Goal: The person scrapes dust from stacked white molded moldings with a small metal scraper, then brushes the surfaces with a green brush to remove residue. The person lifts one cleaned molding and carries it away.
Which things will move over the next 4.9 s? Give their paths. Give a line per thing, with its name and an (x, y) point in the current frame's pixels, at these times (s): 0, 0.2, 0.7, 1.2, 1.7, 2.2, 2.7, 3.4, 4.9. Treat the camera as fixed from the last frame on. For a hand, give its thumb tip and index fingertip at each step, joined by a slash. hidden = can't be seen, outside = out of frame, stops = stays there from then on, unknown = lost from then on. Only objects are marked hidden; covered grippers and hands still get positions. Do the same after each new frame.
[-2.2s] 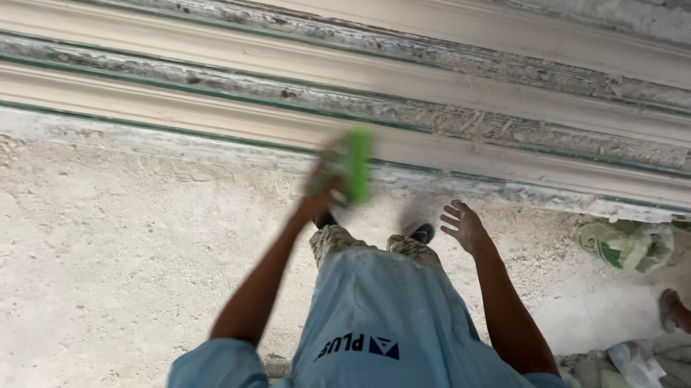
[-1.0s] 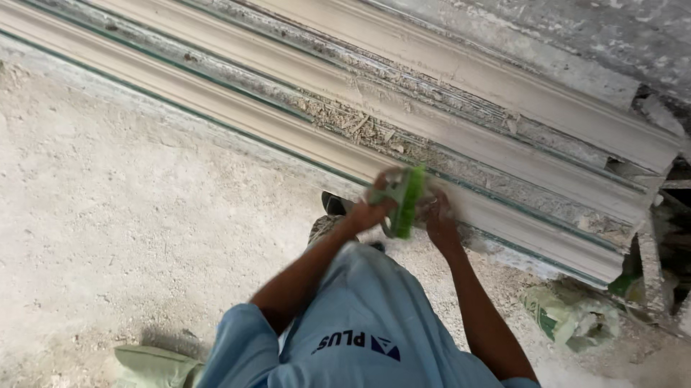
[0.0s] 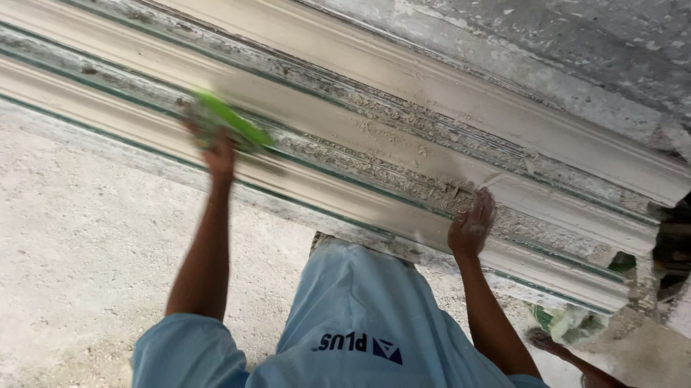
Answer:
green hand brush: (229, 122) (410, 198) (245, 123) (355, 132) (473, 198) (407, 136) (293, 58) (362, 46) outside
left hand: (247, 124)/(213, 101) (408, 201)/(392, 167) (262, 129)/(236, 108) (339, 142)/(336, 114) (463, 177)/(459, 145) (409, 126)/(395, 100) (289, 62)/(268, 28) (338, 54)/(332, 15) outside
right hand: (466, 210)/(476, 192) (468, 212)/(478, 192) (468, 216)/(477, 196) (502, 211)/(518, 197) (498, 215)/(516, 200) (494, 210)/(517, 199) (549, 179)/(566, 163) (549, 172)/(566, 164) (626, 206)/(627, 200)

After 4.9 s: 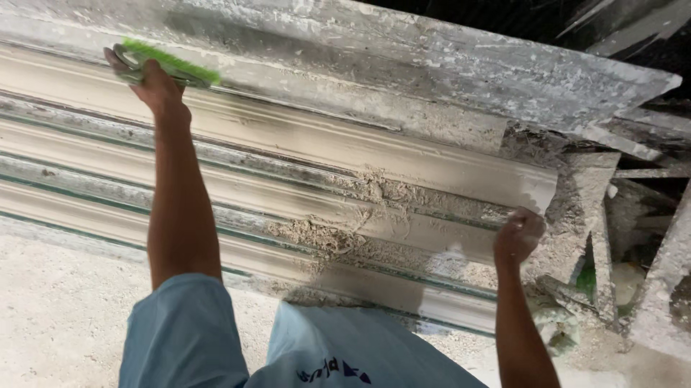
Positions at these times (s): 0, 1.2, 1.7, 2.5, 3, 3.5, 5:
green hand brush: (165, 65) (559, 181) (200, 120) (204, 140) (408, 224) (322, 176) (478, 216)
left hand: (167, 41)/(135, 24) (562, 150)/(561, 114) (181, 120)/(142, 108) (193, 142)/(161, 121) (405, 210)/(401, 169) (325, 162)/(300, 144) (490, 211)/(469, 181)
right hand: (521, 214)/(523, 207) (511, 211)/(530, 194) (516, 203)/(531, 185) (499, 285)/(503, 279) (480, 265)/(485, 252) (530, 265)/(540, 256) (550, 218)/(534, 216)

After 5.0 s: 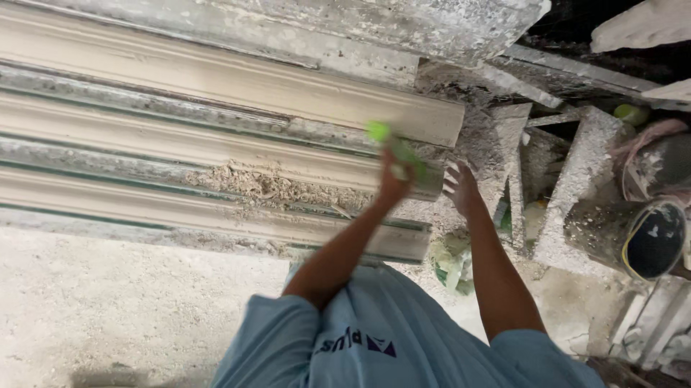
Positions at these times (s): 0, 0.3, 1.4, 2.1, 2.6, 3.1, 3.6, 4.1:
green hand brush: (393, 151) (393, 137) (424, 98) (242, 150) (313, 165) (356, 218) (209, 198) (58, 155)
left hand: (403, 146)/(383, 117) (384, 136)/(369, 104) (447, 100)/(442, 58) (245, 137)/(217, 112) (306, 161)/(281, 120) (339, 193)/(327, 168) (193, 172)/(163, 148) (47, 147)/(11, 117)
right hand: (461, 154)/(451, 157) (472, 144)/(473, 141) (475, 135)/(471, 135) (428, 162)/(417, 163) (461, 186)/(446, 181) (439, 189)/(419, 184) (434, 213)/(442, 206) (384, 229)/(393, 214)

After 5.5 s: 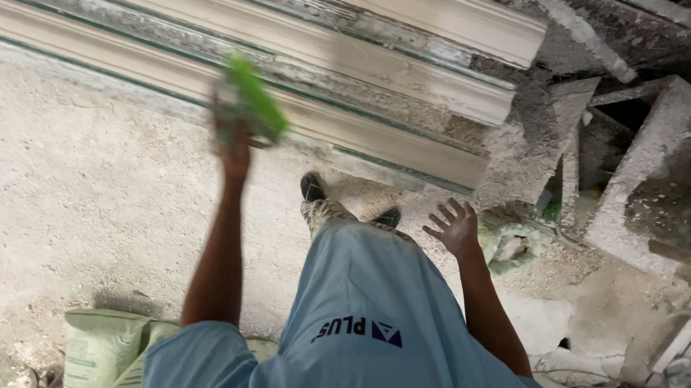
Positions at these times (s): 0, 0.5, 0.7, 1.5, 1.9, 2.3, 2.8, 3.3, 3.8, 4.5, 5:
green hand brush: (250, 99) (444, 200) (306, 138) (358, 121) (474, 157) (354, 96) (339, 53) (488, 137) (337, 39) (424, 67) (370, 53)
left hand: (228, 108)/(220, 80) (428, 196)/(422, 162) (313, 143)/(281, 113) (357, 94)/(330, 68) (469, 142)/(469, 109) (354, 77)/(335, 49) (322, 50)/(307, 20) (484, 124)/(480, 86) (336, 10)/outside (429, 56)/(414, 36) (367, 42)/(353, 26)
right hand: (465, 200)/(445, 197) (481, 193)/(454, 189) (491, 195)/(469, 189) (516, 187)/(494, 184) (509, 159)/(504, 151) (503, 151)/(490, 148) (516, 156)/(521, 151) (503, 134)/(510, 128) (494, 149)/(496, 146) (492, 152)/(493, 150) (489, 153)/(488, 149)

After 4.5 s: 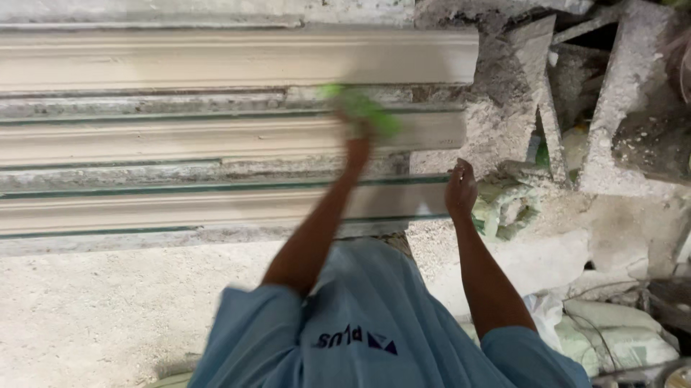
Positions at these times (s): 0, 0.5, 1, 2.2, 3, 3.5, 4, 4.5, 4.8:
green hand brush: (363, 111) (305, 120) (480, 132) (364, 227) outside (47, 345) outside outside outside
left hand: (364, 101)/(343, 83) (298, 115)/(278, 98) (470, 125)/(455, 96) (362, 234)/(345, 215) outside/(78, 384) (55, 350)/(43, 346) outside outside outside
right hand: (459, 159)/(460, 152) (456, 161)/(455, 154) (458, 156)/(453, 145) (450, 172)/(442, 164) (147, 260)/(140, 264) (9, 300)/(24, 321) outside outside outside

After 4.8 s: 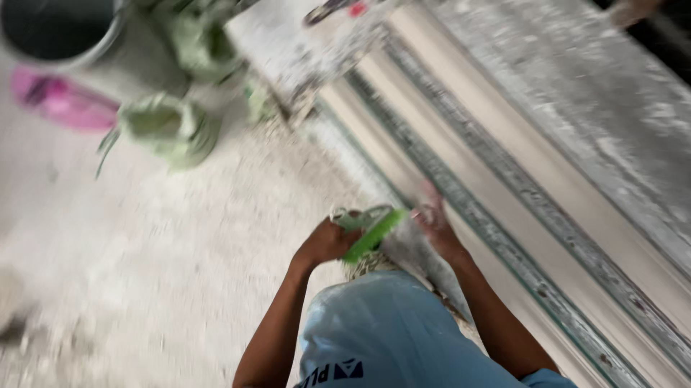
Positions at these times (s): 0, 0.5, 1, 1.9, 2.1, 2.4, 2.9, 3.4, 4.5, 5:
green hand brush: (369, 230) outside hidden hidden hidden hidden hidden hidden hidden hidden
long white plaster molding: (551, 162) (551, 162) (551, 162) (535, 178) (536, 182) (544, 186) (560, 218) (570, 233) (565, 246) (566, 250)
left hand: (362, 230)/(364, 218) (458, 114)/(462, 97) (419, 123)/(427, 117) (414, 19)/(414, 11) (404, 16)/(406, 11) (397, 20)/(396, 11) (479, 153)/(482, 160) (502, 125)/(491, 136) (481, 132)/(468, 140) (482, 136)/(471, 145)
right hand: (413, 216)/(420, 185) outside outside (525, 175)/(515, 172) (528, 173)/(518, 174) (532, 160)/(523, 168) (535, 148)/(523, 158) (543, 182)/(516, 180) (684, 343)/(665, 341) (680, 351)/(662, 345)

